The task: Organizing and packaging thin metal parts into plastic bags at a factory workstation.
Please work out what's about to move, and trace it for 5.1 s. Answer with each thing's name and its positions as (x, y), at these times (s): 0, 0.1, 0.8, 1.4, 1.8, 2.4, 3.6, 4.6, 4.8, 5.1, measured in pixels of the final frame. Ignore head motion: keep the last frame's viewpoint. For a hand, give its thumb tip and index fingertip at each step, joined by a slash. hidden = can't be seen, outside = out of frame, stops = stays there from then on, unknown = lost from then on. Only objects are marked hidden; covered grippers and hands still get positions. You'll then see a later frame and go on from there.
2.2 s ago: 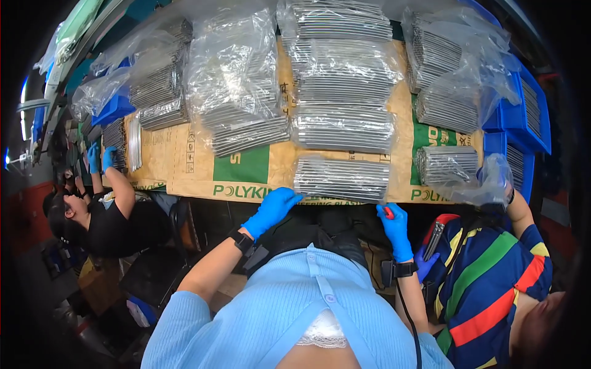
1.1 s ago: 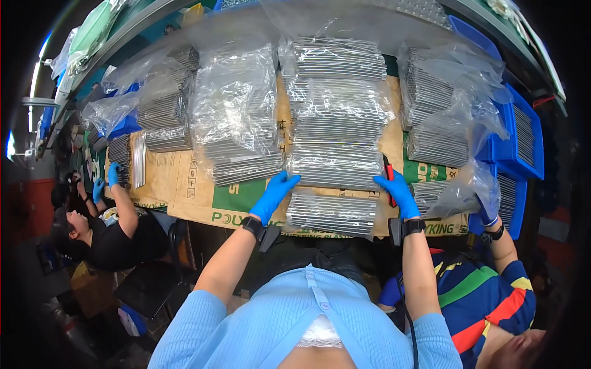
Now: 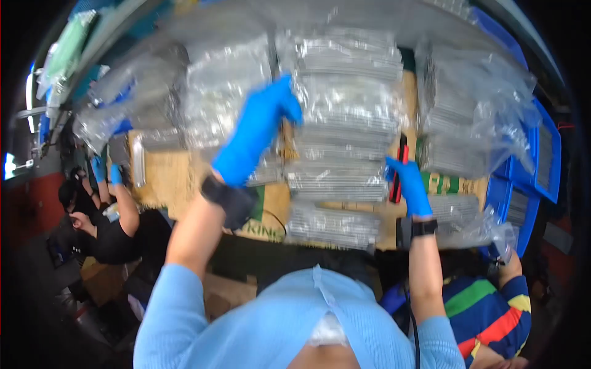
red utility knife: (400, 166) (407, 172) (367, 204) (365, 205) (370, 203) (370, 185) (367, 210) (439, 156) (425, 166) (385, 220)
clear plastic rod wrapper: (337, 179) (336, 178) (336, 178) (336, 178) (336, 177) (335, 167) (334, 178) stops
left hand: (285, 122)/(290, 136) (289, 122)/(292, 132) (316, 204)/(309, 199) (323, 206)/(324, 203) (330, 201)/(330, 200) (335, 177)/(330, 175) (309, 202)/(295, 198) (318, 203)/(309, 179) (318, 197)/(310, 184) (311, 194)/(310, 189)
right hand: (391, 167)/(390, 172) (395, 162)/(392, 167) (367, 207)/(371, 200) (372, 208)/(370, 202) (369, 205)/(369, 199) (365, 189)/(371, 182) (364, 212)/(363, 197) (403, 160)/(405, 156) (408, 174)/(407, 163) (385, 218)/(385, 197)

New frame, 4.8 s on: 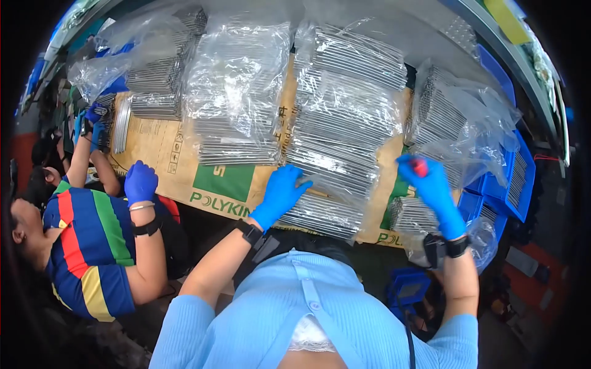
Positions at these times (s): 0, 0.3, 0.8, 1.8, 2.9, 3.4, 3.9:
red utility knife: (419, 167) (367, 217) (378, 195) (449, 140) (323, 223) (330, 219) (353, 200)
clear plastic rod wrapper: (333, 168) (327, 171) (333, 163) (345, 128) stops
left hand: (308, 186)/(302, 171) (302, 181)/(301, 176) (303, 176)/(306, 175) (277, 159)/(272, 146) (293, 194)/(296, 195) (297, 189)/(299, 190) (299, 198)/(310, 190)
right hand: (404, 172)/(403, 163) (367, 215)/(370, 196) (368, 191)/(370, 196) (437, 130)/(436, 132) (327, 230)/(333, 223) (335, 225)/(341, 217) (355, 203)/(356, 198)

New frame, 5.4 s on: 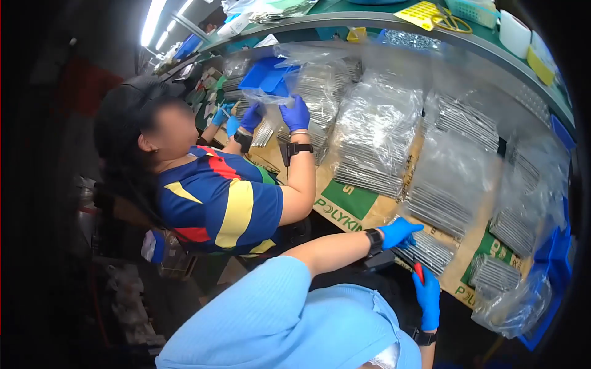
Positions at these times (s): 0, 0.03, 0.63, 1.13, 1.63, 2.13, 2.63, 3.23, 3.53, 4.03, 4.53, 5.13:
red utility knife: (418, 271) (416, 268) (414, 263) (414, 263) (414, 256) (414, 253) (437, 262) (452, 246) (465, 230) (509, 213) (474, 266) (460, 327)
bundle of thin metal rods: (425, 251) (425, 251) (425, 251) (425, 251) (425, 251) (425, 251) (425, 251) (410, 247) (415, 242) (435, 221) (424, 235) (424, 235)
clear plastic rod wrapper: (427, 249) (425, 246) (425, 243) (416, 241) (419, 244) (422, 241) (416, 239) (416, 236) (425, 217) (453, 184) (455, 180) (455, 180)
left hand: (418, 223)/(413, 236) (418, 222)/(412, 234) (409, 222)/(406, 228) (410, 221)/(406, 227) (408, 231)/(401, 234) (408, 226)/(404, 232) (414, 197)/(412, 201) (391, 202)/(391, 204) (393, 184)/(396, 189) (414, 134)/(421, 145) (368, 206)/(368, 203) (348, 234)/(353, 233)
right hand: (413, 274)/(420, 265) (412, 273)/(419, 262) (415, 272)/(421, 256) (416, 273)/(423, 260) (413, 265)/(421, 254) (415, 261)/(420, 252) (437, 265)/(442, 254) (446, 240)/(449, 244) (456, 223)/(458, 228) (501, 194)/(500, 198) (468, 258)/(480, 254) (465, 316)/(467, 314)

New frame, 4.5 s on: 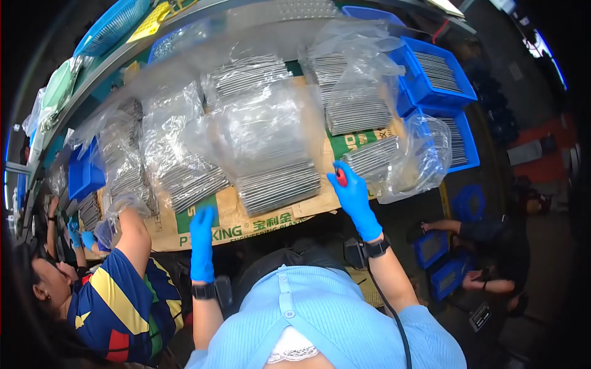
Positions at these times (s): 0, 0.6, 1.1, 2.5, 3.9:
red utility knife: (341, 176) (389, 222) (412, 181) (412, 152) (380, 84)
crumpled clear plastic bag: (417, 159) (417, 159) (409, 155) (398, 122) (381, 179)
left hand: (210, 212)/(211, 209) (218, 246)/(222, 241) (350, 228)/(341, 196) (374, 141)/(374, 144) (335, 96)/(322, 84)
right hand: (328, 176)/(338, 164) (384, 212)/(384, 210) (413, 158)/(413, 152) (406, 141)/(405, 144) (374, 86)/(374, 84)

